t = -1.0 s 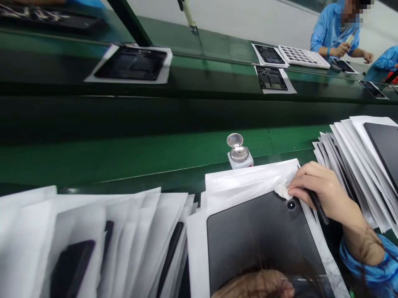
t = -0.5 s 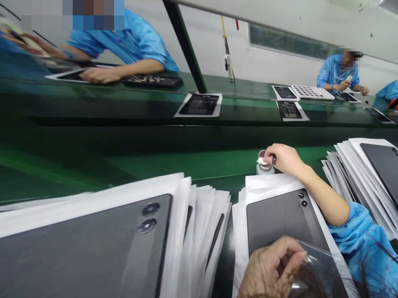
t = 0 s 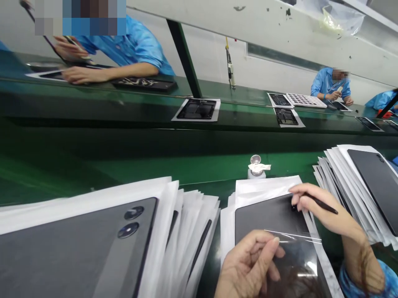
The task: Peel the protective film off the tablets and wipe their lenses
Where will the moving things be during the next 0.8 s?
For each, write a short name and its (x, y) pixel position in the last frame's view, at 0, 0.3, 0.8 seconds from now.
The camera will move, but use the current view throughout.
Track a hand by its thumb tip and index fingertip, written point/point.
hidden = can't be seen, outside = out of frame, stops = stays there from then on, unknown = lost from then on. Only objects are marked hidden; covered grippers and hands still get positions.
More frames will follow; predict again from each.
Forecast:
black tweezers: (318, 203) (317, 242) (333, 208)
right hand: (300, 198)/(288, 194) (296, 242)/(283, 217) (345, 205)/(318, 206)

